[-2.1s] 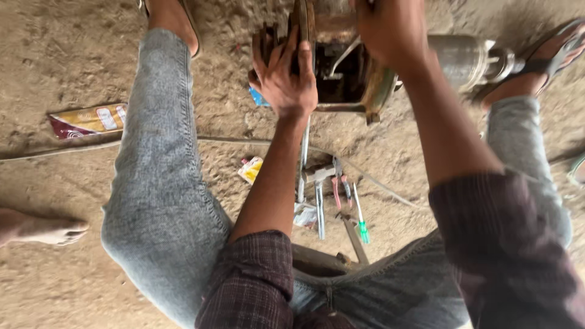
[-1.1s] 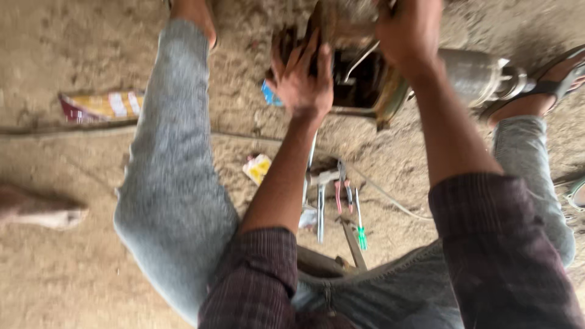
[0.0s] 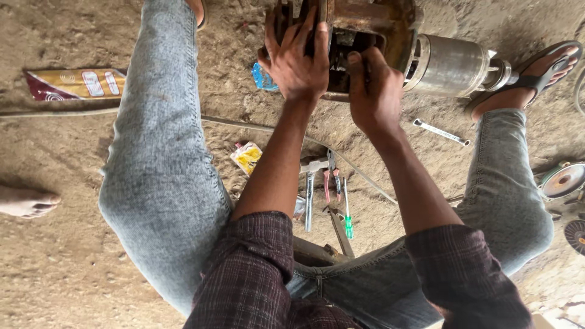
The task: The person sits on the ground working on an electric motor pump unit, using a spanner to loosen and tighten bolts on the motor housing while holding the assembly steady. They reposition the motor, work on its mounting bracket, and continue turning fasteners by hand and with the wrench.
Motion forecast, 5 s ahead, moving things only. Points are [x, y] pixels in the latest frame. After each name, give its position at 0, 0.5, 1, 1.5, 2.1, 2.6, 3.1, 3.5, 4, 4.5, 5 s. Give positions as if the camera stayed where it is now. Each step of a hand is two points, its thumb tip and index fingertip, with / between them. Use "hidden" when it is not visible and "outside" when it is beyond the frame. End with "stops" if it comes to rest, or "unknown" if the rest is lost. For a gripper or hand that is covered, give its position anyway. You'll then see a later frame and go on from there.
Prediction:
steel spanner: [346, 64] [358, 62] [343, 65] [349, 42] [354, 70] [341, 75] [344, 43] [356, 54] [356, 47] [355, 40] [367, 64]
right hand: [359, 56]/[355, 71] [379, 48]/[373, 65] [351, 72]/[344, 86] [356, 2]/[359, 7] [369, 65]/[366, 73] [344, 83]/[339, 88] outside [376, 20]/[370, 18] [355, 63]/[347, 67] outside [396, 34]/[389, 38]

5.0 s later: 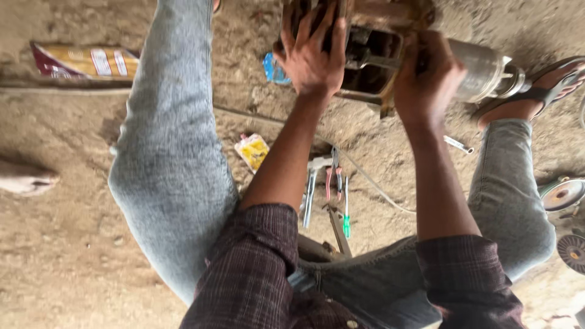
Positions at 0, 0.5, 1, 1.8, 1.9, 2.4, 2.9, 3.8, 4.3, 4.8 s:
steel spanner: [382, 62] [352, 67] [364, 38] [368, 54] [369, 54] [353, 64] [356, 66] [361, 70] [360, 66] [360, 62]
right hand: [415, 34]/[407, 37] [358, 74]/[354, 79] outside [381, 35]/[381, 48] [384, 36]/[382, 51] [368, 61]/[365, 70] unknown

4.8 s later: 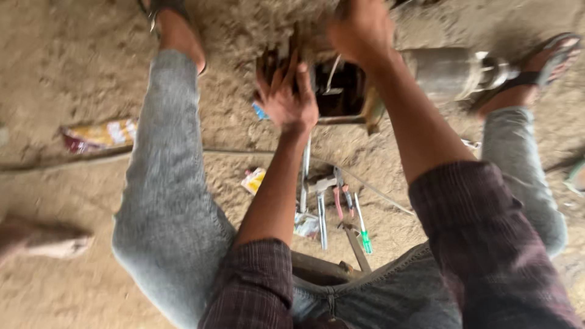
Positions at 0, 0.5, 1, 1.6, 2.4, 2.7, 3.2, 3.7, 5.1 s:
steel spanner: [337, 87] [335, 83] [337, 83] hidden hidden [335, 73] [341, 90] [337, 104] [336, 81]
left hand: [305, 63]/[296, 47] [306, 59]/[299, 43] [305, 59]/[299, 45] [309, 55]/[300, 41] [325, 64]/[301, 46] [320, 67]/[298, 49] [320, 65]/[297, 49] [322, 61]/[298, 44] [314, 77]/[293, 49]

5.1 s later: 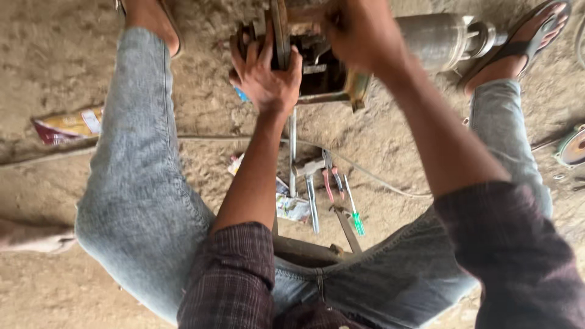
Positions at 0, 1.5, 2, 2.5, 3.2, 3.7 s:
steel spanner: [318, 50] hidden [313, 69] [312, 77] [318, 64] [322, 54]
left hand: [296, 49]/[271, 18] [299, 60]/[272, 25] [295, 57]/[271, 25] [300, 48]/[272, 18] [304, 60]/[273, 26] [295, 60]/[269, 29]

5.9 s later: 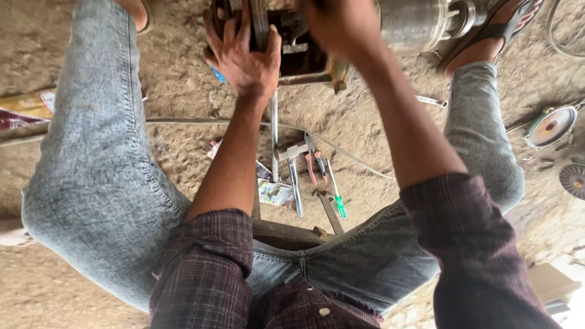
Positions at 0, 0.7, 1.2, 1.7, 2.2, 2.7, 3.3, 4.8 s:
rusty pump housing with steel rotor: [342, 26] [339, 24] [344, 28] [343, 33] [340, 34] [340, 31] [336, 36] [333, 73]
steel spanner: hidden hidden hidden hidden [322, 133] [329, 146] stops
left hand: [276, 20]/outside [283, 20]/outside [290, 22]/outside [246, 9]/[250, 0] outside outside outside [286, 52]/[243, 31]

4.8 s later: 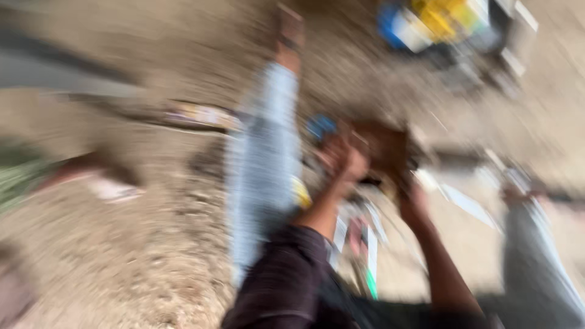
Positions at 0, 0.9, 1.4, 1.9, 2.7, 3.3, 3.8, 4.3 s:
rusty pump housing with steel rotor: [402, 160] [406, 177] [407, 170] [410, 178] [419, 148] [409, 161] [409, 170] [372, 168]
left hand: [371, 134]/[346, 115] [366, 152]/[355, 128] [349, 123]/[315, 125] [351, 134]/[331, 147] [359, 94]/[346, 84] [343, 115]/[325, 124] [351, 121]/[330, 120] [342, 115]/[323, 113]
right hand: [395, 177]/[395, 165] [386, 202]/[395, 188] [405, 151]/[404, 158] [414, 159]/[420, 170] [417, 146]/[421, 149] [397, 174]/[405, 174] [438, 171]/[430, 170] unknown

